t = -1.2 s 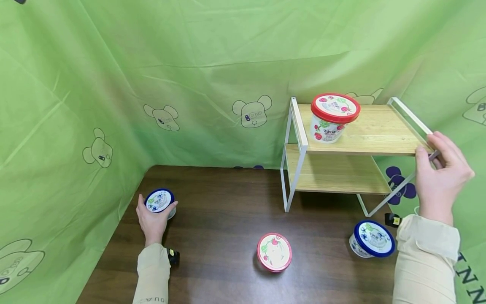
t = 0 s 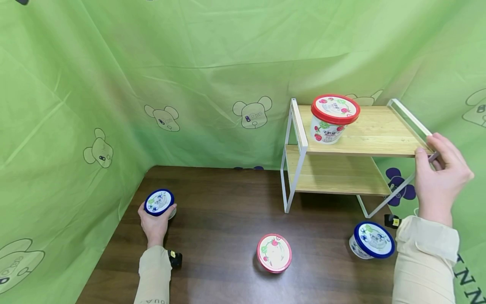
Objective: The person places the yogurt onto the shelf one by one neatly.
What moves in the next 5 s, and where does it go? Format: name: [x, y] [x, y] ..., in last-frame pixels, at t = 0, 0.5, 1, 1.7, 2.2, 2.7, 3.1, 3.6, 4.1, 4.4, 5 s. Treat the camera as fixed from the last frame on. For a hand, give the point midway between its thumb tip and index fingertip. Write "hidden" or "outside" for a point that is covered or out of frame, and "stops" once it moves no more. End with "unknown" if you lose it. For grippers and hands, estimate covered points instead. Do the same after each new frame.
yogurt cup with blue lid: [159, 203] [159, 203] [160, 203] [164, 198] [170, 194] [176, 192] [179, 190] [181, 187] [183, 185] stops
left hand: [162, 205] [162, 205] [162, 205] [167, 200] [173, 196] [178, 194] [182, 191] [185, 189] [185, 186] stops

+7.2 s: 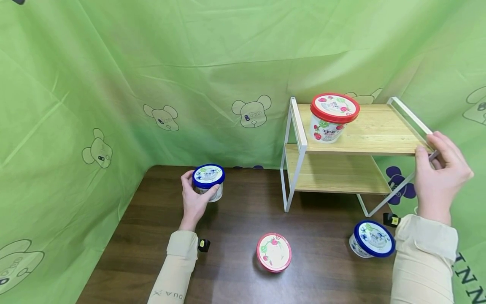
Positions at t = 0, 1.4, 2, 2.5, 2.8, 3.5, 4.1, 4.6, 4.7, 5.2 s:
yogurt cup with blue lid: [208, 179] [219, 176] [231, 176] [238, 178] [243, 178] [259, 183] [268, 188] [273, 192] [275, 193] [287, 197]
left hand: [210, 179] [221, 177] [233, 178] [241, 179] [246, 180] [261, 185] [271, 192] [276, 195] [278, 195] [289, 200]

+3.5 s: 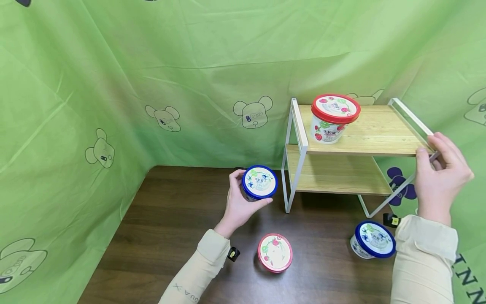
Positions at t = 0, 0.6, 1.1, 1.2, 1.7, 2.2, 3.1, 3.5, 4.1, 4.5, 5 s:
yogurt cup with blue lid: [260, 183] [269, 188] [274, 192] [276, 193] [287, 197] [298, 204] [318, 199] [326, 193] [334, 187] [335, 183] [336, 178]
left hand: [262, 185] [272, 192] [277, 195] [279, 196] [290, 200] [300, 205] [320, 202] [327, 195] [337, 188] [338, 184] [339, 178]

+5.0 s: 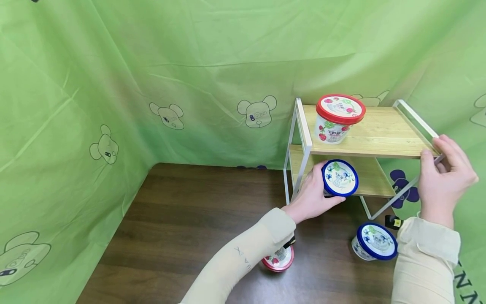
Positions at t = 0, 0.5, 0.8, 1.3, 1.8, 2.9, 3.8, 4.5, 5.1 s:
yogurt cup with blue lid: [339, 178] [335, 171] [331, 168] [328, 166] stops
left hand: [342, 179] [340, 168] [335, 166] [331, 164] [327, 161] [341, 167] [348, 178] [328, 154] [327, 144]

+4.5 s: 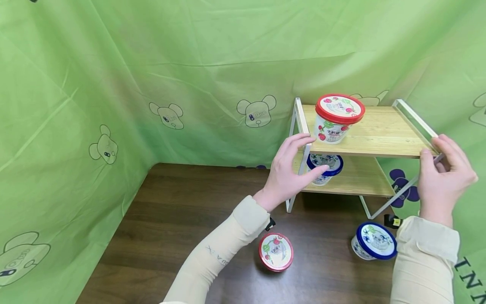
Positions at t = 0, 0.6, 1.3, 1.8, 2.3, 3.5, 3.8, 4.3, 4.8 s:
left hand: [327, 154] [327, 144] [321, 142] stops
right hand: [439, 144] [439, 144] [439, 144] [440, 142] [438, 144] [412, 149] [394, 155] [364, 164] [342, 184]

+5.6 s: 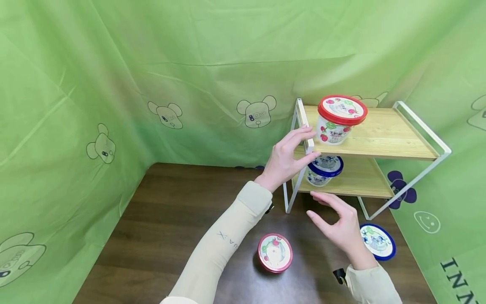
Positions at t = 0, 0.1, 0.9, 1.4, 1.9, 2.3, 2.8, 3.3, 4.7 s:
right hand: [318, 206] [313, 207] [291, 225] [280, 239] [274, 250] [274, 254] [275, 255] [274, 255] [279, 253]

